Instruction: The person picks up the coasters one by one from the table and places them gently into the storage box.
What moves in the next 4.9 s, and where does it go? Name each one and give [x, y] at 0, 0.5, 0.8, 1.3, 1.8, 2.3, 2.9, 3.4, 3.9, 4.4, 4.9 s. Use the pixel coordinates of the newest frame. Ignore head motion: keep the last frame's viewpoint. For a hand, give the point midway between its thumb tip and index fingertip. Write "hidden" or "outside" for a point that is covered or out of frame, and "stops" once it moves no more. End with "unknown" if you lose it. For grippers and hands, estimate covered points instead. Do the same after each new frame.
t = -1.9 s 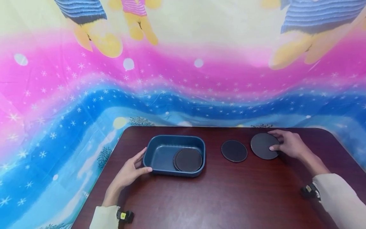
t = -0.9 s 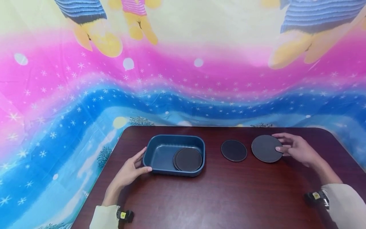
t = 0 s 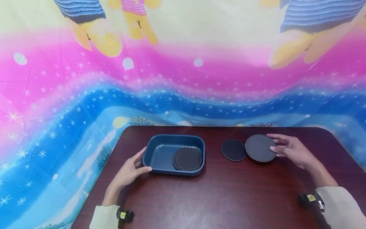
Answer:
round dark brown coaster: [261, 148] [257, 148] [257, 148] [253, 148] [248, 147] [241, 147] [231, 149] [225, 150] [218, 150] [211, 150] [204, 150]
right hand: [271, 141] [268, 141] [267, 142] [263, 143] [258, 142] [252, 141] [241, 143] [234, 144] [228, 144] [221, 144] [214, 143]

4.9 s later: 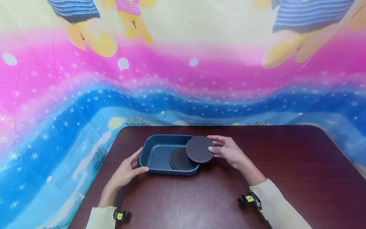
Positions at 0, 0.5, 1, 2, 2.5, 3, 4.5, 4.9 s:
round dark brown coaster: [200, 149] [195, 149] [192, 150] [186, 152] [184, 153] [184, 153] [182, 159] [182, 159]
right hand: [210, 142] [205, 143] [201, 144] [195, 144] [192, 145] [191, 146] [208, 141] [219, 142]

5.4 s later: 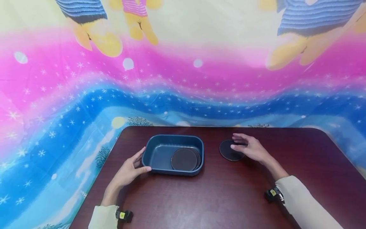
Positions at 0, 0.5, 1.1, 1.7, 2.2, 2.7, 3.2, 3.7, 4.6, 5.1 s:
right hand: [234, 140] [237, 140] [235, 147] [242, 143] [245, 144] [245, 143] [245, 145] [246, 145] [242, 145] [236, 144]

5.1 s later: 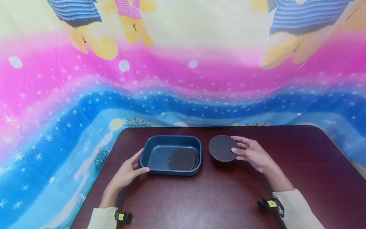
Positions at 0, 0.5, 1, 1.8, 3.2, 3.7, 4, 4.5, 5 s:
round dark brown coaster: [223, 148] [218, 148] [212, 149] [204, 149] [193, 151] [190, 152] [188, 152] [186, 153] [185, 153]
right hand: [234, 143] [228, 143] [222, 143] [213, 143] [202, 145] [198, 146] [196, 146] [194, 146] [192, 146]

